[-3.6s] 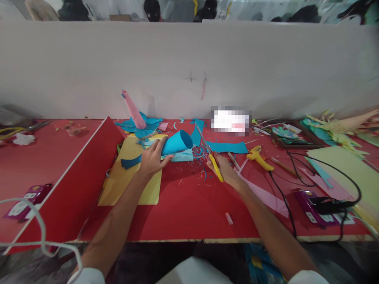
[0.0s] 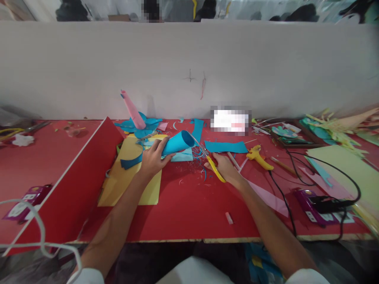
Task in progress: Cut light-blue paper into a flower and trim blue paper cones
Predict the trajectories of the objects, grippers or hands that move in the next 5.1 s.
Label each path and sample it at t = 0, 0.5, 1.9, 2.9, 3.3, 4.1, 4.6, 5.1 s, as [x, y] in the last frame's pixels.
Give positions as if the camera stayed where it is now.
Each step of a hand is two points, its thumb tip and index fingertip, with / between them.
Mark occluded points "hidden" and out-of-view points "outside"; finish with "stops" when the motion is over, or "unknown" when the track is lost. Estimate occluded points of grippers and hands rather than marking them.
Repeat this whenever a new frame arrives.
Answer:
left hand: [175, 153]/[168, 137] [174, 153]/[167, 136] [173, 151]/[164, 136] [173, 153]/[168, 140] [173, 154]/[169, 142] [174, 154]/[171, 143] [174, 155]/[171, 142] [174, 155]/[172, 145]

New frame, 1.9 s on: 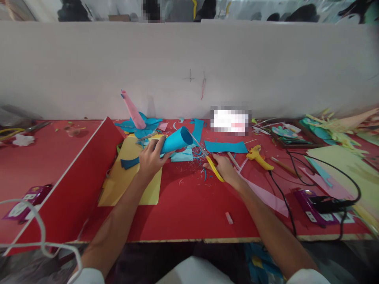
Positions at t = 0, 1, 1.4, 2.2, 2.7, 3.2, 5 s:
blue paper cone: [176, 140] [177, 143] [178, 143] [178, 143] [178, 144] [178, 145] [183, 114]
left hand: [173, 151]/[164, 136] [174, 153]/[169, 140] [173, 154]/[170, 142] [174, 154]/[171, 143] [174, 155]/[171, 142] [174, 155]/[172, 146] [190, 122]/[184, 122]

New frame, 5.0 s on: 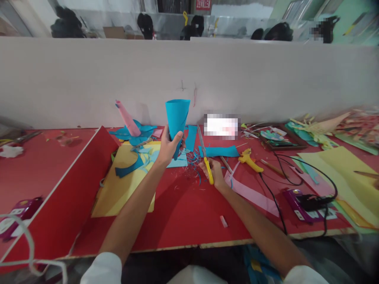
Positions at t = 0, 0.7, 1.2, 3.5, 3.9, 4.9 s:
blue paper cone: [176, 122] [175, 122] [183, 121] [187, 137] [186, 137] [187, 132]
left hand: [183, 130]/[178, 130] [184, 128]/[178, 128] [186, 137]/[177, 124] [181, 150]/[182, 131] [182, 151]/[181, 135] [183, 142]/[178, 128]

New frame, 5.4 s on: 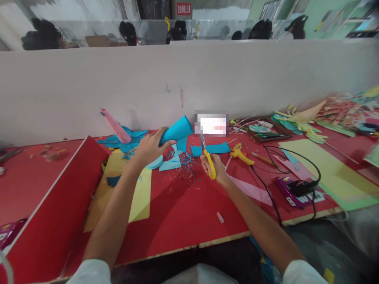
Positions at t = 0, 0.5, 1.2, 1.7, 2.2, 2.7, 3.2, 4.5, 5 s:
left hand: [174, 140]/[169, 131] [180, 134]/[180, 137] [182, 149]/[177, 139] [178, 152]/[174, 142] [176, 145]/[172, 134] [176, 143]/[170, 133] [178, 145]/[172, 134] [179, 141]/[168, 129] [177, 140]/[167, 128]

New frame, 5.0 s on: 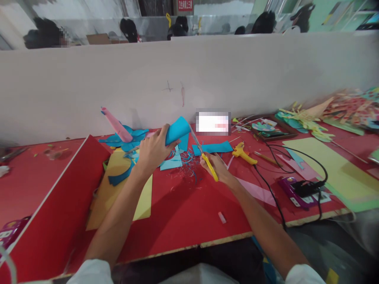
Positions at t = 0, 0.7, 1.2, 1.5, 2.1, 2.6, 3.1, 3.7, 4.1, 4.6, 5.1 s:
blue paper cone: [176, 131] [178, 131] [175, 132] [175, 131] [174, 132] [175, 130] [168, 135] [177, 145] [189, 149] [163, 165] [165, 165]
yellow-handled scissors: [204, 154] [204, 154] [203, 155] [203, 156] [202, 156] [202, 155] [201, 154] [193, 165] stops
left hand: [178, 139]/[168, 126] [179, 140]/[170, 128] [177, 142]/[167, 129] [175, 141]/[166, 129] [175, 140]/[166, 129] [176, 140]/[167, 126] [157, 134]/[169, 126] [185, 147]/[188, 149] [185, 153]/[170, 127] [178, 171]/[168, 151] [176, 172]/[167, 155]

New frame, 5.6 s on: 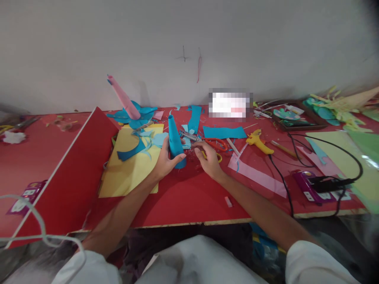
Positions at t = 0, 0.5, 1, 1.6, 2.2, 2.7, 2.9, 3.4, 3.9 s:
blue paper cone: [175, 143] [177, 146] [177, 146] [172, 133] [168, 130] [162, 128] [165, 129] [172, 131] [173, 134]
yellow-handled scissors: [203, 147] [203, 147] [203, 147] [203, 147] [200, 145] [202, 137] [207, 137] [209, 139] [210, 144]
left hand: [185, 155]/[179, 138] [157, 140]/[156, 128] [173, 149]/[182, 146] [178, 149]/[170, 135] [179, 145]/[170, 136] [172, 141]/[164, 139] [165, 138]/[166, 138] [171, 143]/[164, 145] [172, 146]/[165, 144]
right hand: [195, 147]/[191, 148] [196, 147]/[193, 146] [191, 166]/[183, 142] [191, 156]/[186, 143] [209, 151]/[212, 145] [212, 144]/[211, 141] [205, 144]/[211, 142] [203, 145]/[207, 147] [206, 149]/[214, 152]

